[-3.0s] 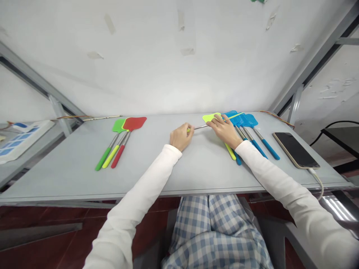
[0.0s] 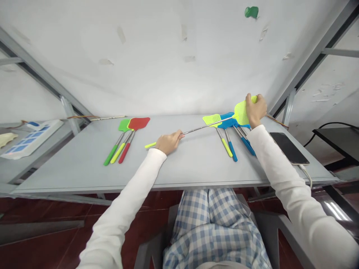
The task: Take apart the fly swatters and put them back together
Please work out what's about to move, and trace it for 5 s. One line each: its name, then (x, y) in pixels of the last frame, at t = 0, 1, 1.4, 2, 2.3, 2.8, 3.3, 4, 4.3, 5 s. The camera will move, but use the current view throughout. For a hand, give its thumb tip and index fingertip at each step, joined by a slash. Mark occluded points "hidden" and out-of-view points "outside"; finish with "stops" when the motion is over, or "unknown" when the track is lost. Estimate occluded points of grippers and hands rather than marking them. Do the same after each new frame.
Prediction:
neon yellow fly swatter: (206, 126) (210, 131) (200, 132) (216, 132) stops
red fly swatter: (131, 137) (131, 137) (131, 137) (131, 137) (131, 137) (134, 137) (191, 127) (202, 128) (201, 122) (217, 130)
left hand: (183, 136)/(180, 136) (207, 136)/(208, 132) (202, 134)/(199, 132) (215, 133)/(215, 130) (166, 126)/(163, 120) (140, 133)/(137, 128) (193, 127)/(193, 125) (201, 133)/(199, 132) (189, 127)/(187, 127) (196, 132)/(192, 132)
right hand: (248, 92)/(247, 101) (215, 96)/(217, 102) (216, 126)/(217, 122) (221, 127)/(221, 125) (210, 131)/(209, 130) (209, 133)/(209, 134) (207, 131)/(201, 123) (206, 130)/(203, 129) (219, 119)/(217, 117) (209, 130)/(214, 133)

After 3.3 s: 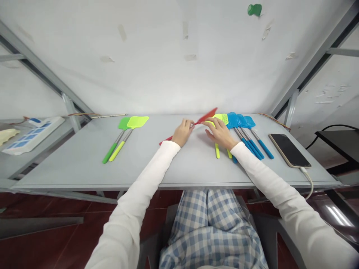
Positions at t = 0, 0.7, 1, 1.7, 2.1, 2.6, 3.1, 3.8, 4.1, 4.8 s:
red fly swatter: (191, 126) (202, 128) (201, 122) (217, 130) (216, 126) (220, 120) (217, 123) (217, 127) (209, 130) (208, 125)
left hand: (193, 127)/(193, 124) (201, 133)/(200, 132) (190, 127)/(188, 127) (196, 132)/(192, 132) (187, 127)/(183, 132) (165, 118)/(168, 127) (175, 124)/(175, 133) (188, 127)/(187, 135) (200, 133)/(194, 134) (191, 128)/(185, 132)
right hand: (208, 131)/(201, 123) (206, 130)/(203, 129) (220, 119)/(217, 117) (209, 130)/(214, 134) (222, 120)/(228, 127) (229, 114)/(234, 123) (227, 116)/(231, 125) (219, 121)/(225, 130) (211, 124)/(217, 133) (220, 119)/(224, 126)

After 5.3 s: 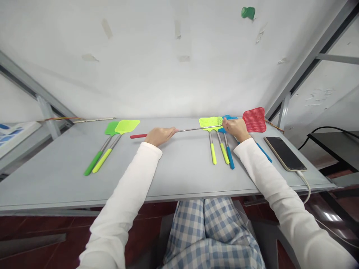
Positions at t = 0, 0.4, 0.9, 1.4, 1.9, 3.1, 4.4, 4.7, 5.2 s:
red fly swatter: (201, 129) (206, 127) (202, 125) (200, 132) (206, 134) (196, 131) (205, 135) (197, 138) (198, 137)
left hand: (175, 130)/(170, 135) (167, 127)/(164, 136) (158, 125)/(158, 134) (158, 126)/(157, 135) (179, 130)/(176, 137) (196, 138)/(194, 138) (203, 143)/(204, 141) (202, 141)/(201, 141) (164, 125)/(163, 121)
right hand: (223, 119)/(228, 128) (227, 118)/(230, 127) (243, 110)/(239, 102) (264, 107)/(251, 116) (257, 108)/(242, 111) (207, 135)/(207, 130) (208, 134)/(206, 130) (209, 135)/(208, 129) (206, 135)/(201, 132)

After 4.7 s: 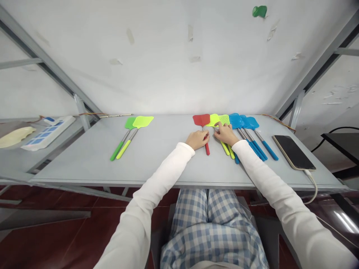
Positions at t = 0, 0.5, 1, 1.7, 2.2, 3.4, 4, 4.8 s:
neon yellow fly swatter: (134, 134) (134, 134) (163, 132) (206, 128) (208, 121) (225, 129) (224, 129) (223, 122)
left hand: (209, 136)/(208, 137) (175, 120)/(174, 117) unknown
right hand: (216, 132)/(215, 126) (213, 131)/(209, 128) (212, 129)/(207, 126) (212, 127)/(209, 125) (226, 118)/(223, 118) (209, 125)/(214, 133) (212, 126)/(218, 133) (237, 116)/(241, 124)

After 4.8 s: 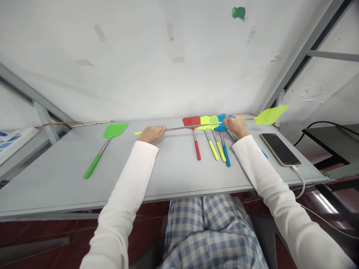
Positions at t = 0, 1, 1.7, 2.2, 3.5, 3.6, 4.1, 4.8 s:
neon yellow fly swatter: (212, 124) (206, 122) (202, 131) (206, 127) (195, 131) (194, 131) (196, 129) (220, 124)
left hand: (164, 129)/(163, 132) (142, 117)/(143, 127) (187, 128)/(185, 137) (170, 124)/(170, 133) (184, 126)/(184, 137) (184, 126)/(183, 137) (190, 133)/(189, 131) (187, 132)/(186, 133)
right hand: (226, 116)/(230, 124) (236, 113)/(236, 123) (200, 126)/(206, 135) (215, 118)/(215, 121) (201, 132)/(195, 128) (200, 133)/(196, 130) (202, 129)/(199, 129) (205, 123)/(208, 129)

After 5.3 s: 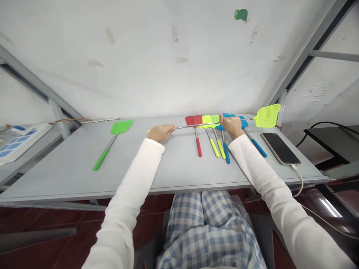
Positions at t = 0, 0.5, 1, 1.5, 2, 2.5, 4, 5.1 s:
neon yellow fly swatter: (213, 123) (211, 126) (209, 129) (203, 126) (209, 124) (192, 127) (184, 112) (213, 133)
left hand: (176, 129)/(173, 133) (178, 128)/(176, 133) (189, 135)/(187, 134) (180, 132)/(175, 134) (161, 125)/(160, 135) (139, 126)/(141, 132) (183, 122)/(189, 128) (195, 141)/(197, 142)
right hand: (218, 117)/(222, 125) (218, 118)/(222, 127) (209, 123)/(214, 131) (210, 120)/(215, 129) (220, 114)/(222, 121) (252, 107)/(256, 106) (209, 116)/(210, 120) (209, 132)/(214, 134)

